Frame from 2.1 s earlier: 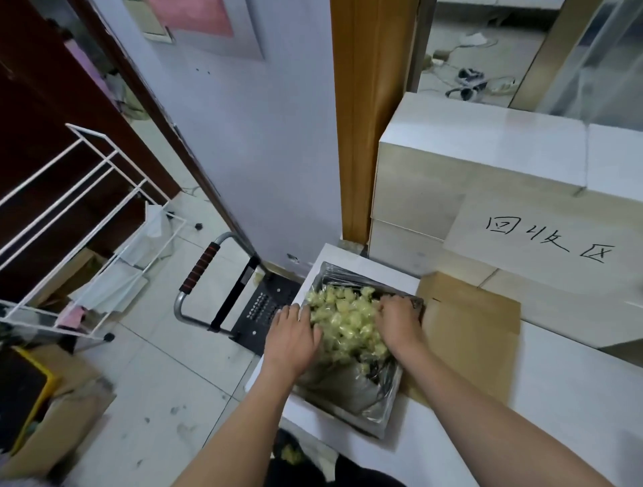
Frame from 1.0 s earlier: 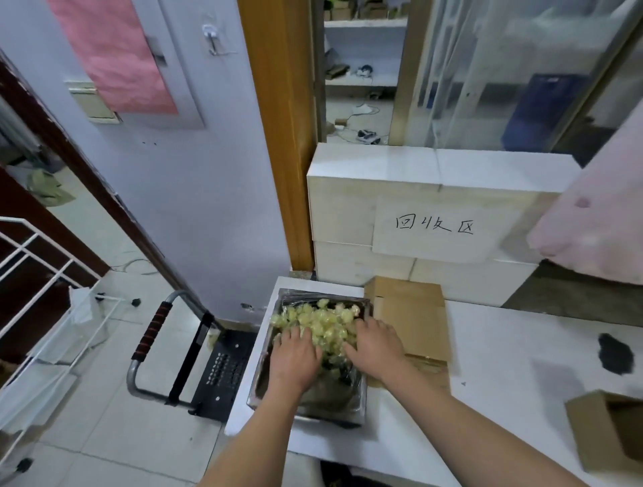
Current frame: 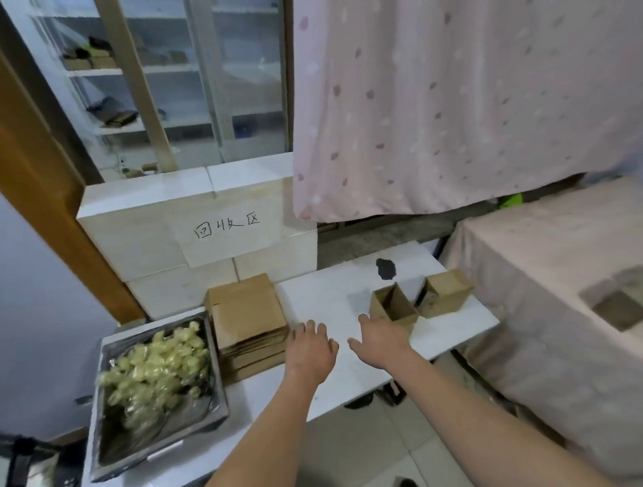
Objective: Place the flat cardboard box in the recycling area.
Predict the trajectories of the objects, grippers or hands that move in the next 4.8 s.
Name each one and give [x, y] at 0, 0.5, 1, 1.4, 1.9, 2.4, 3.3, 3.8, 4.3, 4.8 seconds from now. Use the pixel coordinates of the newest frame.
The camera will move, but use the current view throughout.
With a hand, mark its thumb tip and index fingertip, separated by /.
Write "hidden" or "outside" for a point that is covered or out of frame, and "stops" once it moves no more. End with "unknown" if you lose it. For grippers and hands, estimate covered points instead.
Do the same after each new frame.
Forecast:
small brown cardboard box with flaps: [445, 293] [445, 293] [445, 293] [445, 293] [438, 282] [439, 271] [457, 283] [456, 284] [464, 286] [462, 284]
left hand: [330, 337]/[319, 328] [429, 303]/[415, 300] [449, 290]/[436, 286] [435, 282]/[423, 276] [418, 273]/[411, 279] [436, 260]/[431, 271] [457, 281]/[450, 287] [448, 281]/[438, 286] [462, 281]/[452, 291] [454, 281]/[446, 286]
right hand: [349, 335]/[363, 321] [449, 306]/[454, 298] [471, 292]/[474, 283] [449, 287]/[444, 264] [446, 289]/[433, 269] [449, 277]/[443, 265] [456, 274]/[460, 276] [468, 271]/[471, 271] [460, 270]/[467, 252] [475, 267]/[465, 267]

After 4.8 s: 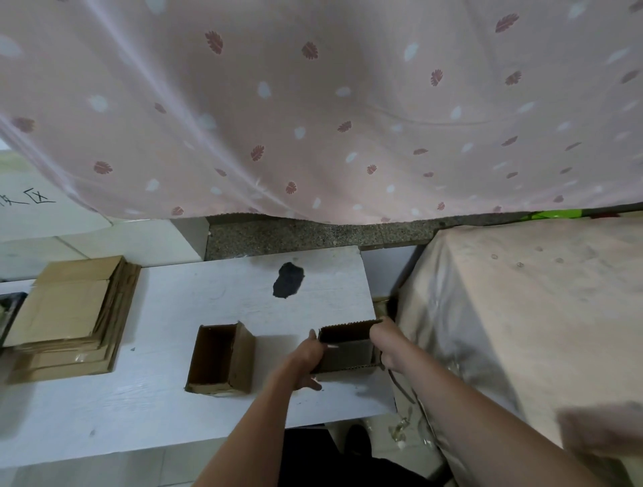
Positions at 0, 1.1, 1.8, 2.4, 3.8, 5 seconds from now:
small brown cardboard box with flaps: [348, 347] [338, 343] [326, 336] [325, 333] [322, 348] [108, 405]
left hand: [324, 345]/[323, 343] [324, 354]/[317, 327] [326, 350]/[319, 324] [317, 347]/[309, 323] [295, 356]/[296, 352] [61, 438]/[27, 444]
right hand: [374, 331]/[370, 321] [352, 341]/[371, 337] [336, 366]/[332, 389] [327, 343]/[336, 317] [335, 334]/[355, 330] [124, 372]/[147, 361]

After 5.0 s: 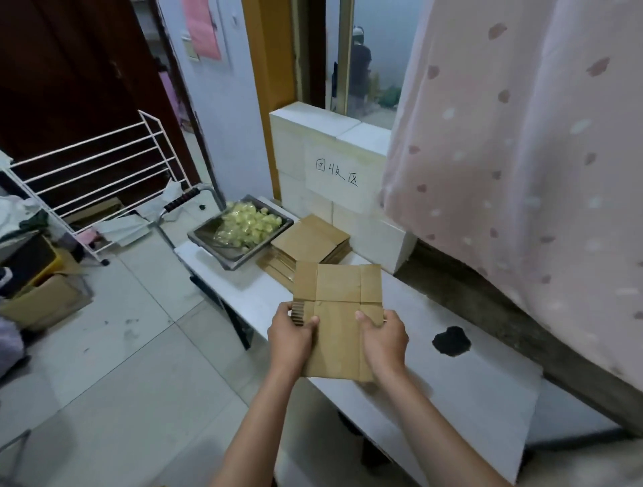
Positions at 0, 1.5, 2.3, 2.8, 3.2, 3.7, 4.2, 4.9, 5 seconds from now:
small brown cardboard box with flaps: [338, 319] [281, 215] [308, 236] stops
left hand: [313, 315]/[301, 305] [271, 212]/[268, 207] [300, 229]/[297, 224] [304, 230]/[315, 216] [310, 235]/[314, 223] [310, 234]/[315, 224] [309, 227]/[312, 222] [268, 261]/[280, 256] [267, 270]/[279, 264]
right hand: [360, 309]/[370, 313] [295, 215]/[303, 223] [322, 236]/[334, 248] [322, 243]/[335, 249] [313, 239]/[327, 234] [313, 235]/[327, 231] [315, 232]/[333, 233] [272, 268]/[293, 276] [271, 275]/[292, 285]

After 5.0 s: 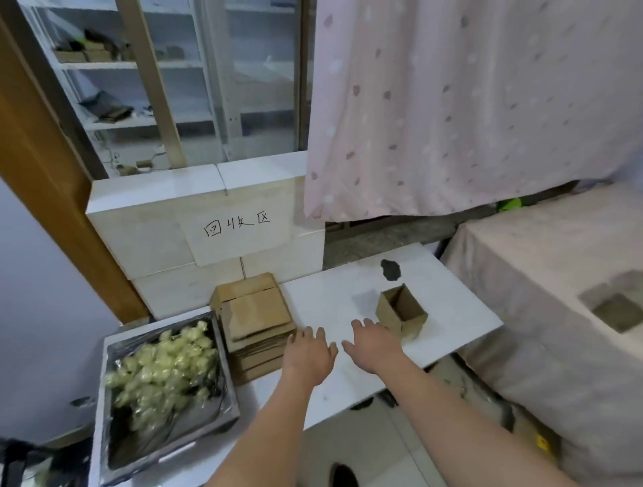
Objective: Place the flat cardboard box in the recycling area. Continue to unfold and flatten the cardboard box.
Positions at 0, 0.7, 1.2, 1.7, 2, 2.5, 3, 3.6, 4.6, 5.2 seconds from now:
small open-top brown cardboard box: [401, 312] [401, 312] [401, 312] [399, 311] [401, 310] [416, 270] [457, 269] [462, 287] stops
left hand: [330, 343]/[316, 332] [410, 335]/[391, 326] [418, 329]/[398, 327] [399, 311]/[389, 320] [391, 303]/[390, 312] [408, 251]/[404, 272] [464, 261]/[436, 260] [470, 291]/[453, 268] [488, 284]/[459, 270] [489, 283]/[458, 270]
right hand: [345, 338]/[357, 326] [427, 332]/[435, 326] [439, 320]/[443, 313] [415, 306]/[417, 303] [418, 300]/[416, 303] [438, 274]/[422, 251] [477, 264]/[464, 251] [476, 292]/[460, 270] [467, 278]/[468, 277] [474, 280]/[473, 279]

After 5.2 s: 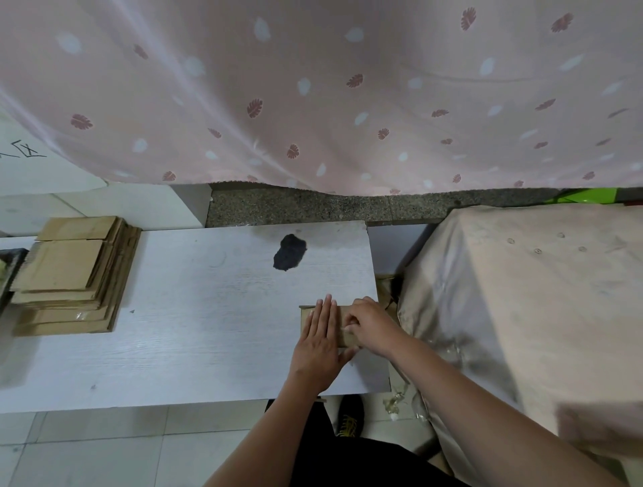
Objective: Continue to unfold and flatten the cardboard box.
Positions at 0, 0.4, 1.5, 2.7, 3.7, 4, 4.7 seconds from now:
small open-top brown cardboard box: [337, 326] [336, 324] [338, 316] stops
piece of yellowish clear packing tape: hidden hidden [346, 308] hidden [364, 309] [372, 305] [377, 309]
left hand: [357, 342]/[331, 300] [359, 341]/[331, 299] [316, 336]/[315, 302] [347, 322]/[330, 290] stops
right hand: [345, 325]/[345, 323] [368, 318]/[379, 318] [369, 296]/[368, 278] [343, 310]/[350, 310] [364, 312]/[365, 305] [370, 306]/[375, 307] [375, 314]/[380, 311]

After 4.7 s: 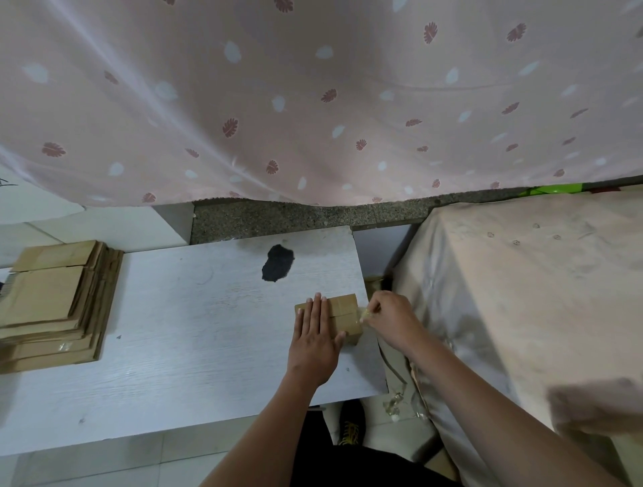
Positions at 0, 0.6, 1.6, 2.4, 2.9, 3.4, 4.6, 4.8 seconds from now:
piece of yellowish clear packing tape: [368, 312] [375, 318] [354, 314] [364, 315] [319, 316] [155, 345] outside outside
left hand: [341, 328]/[319, 296] [341, 330]/[320, 298] [328, 345]/[316, 313] [342, 333]/[324, 296] [289, 323]/[265, 298] [121, 364]/[95, 344] outside outside
right hand: [366, 318]/[371, 314] [367, 323]/[371, 315] [347, 317]/[355, 308] [363, 322]/[372, 312] [317, 317]/[324, 308] [150, 350]/[156, 343] outside outside

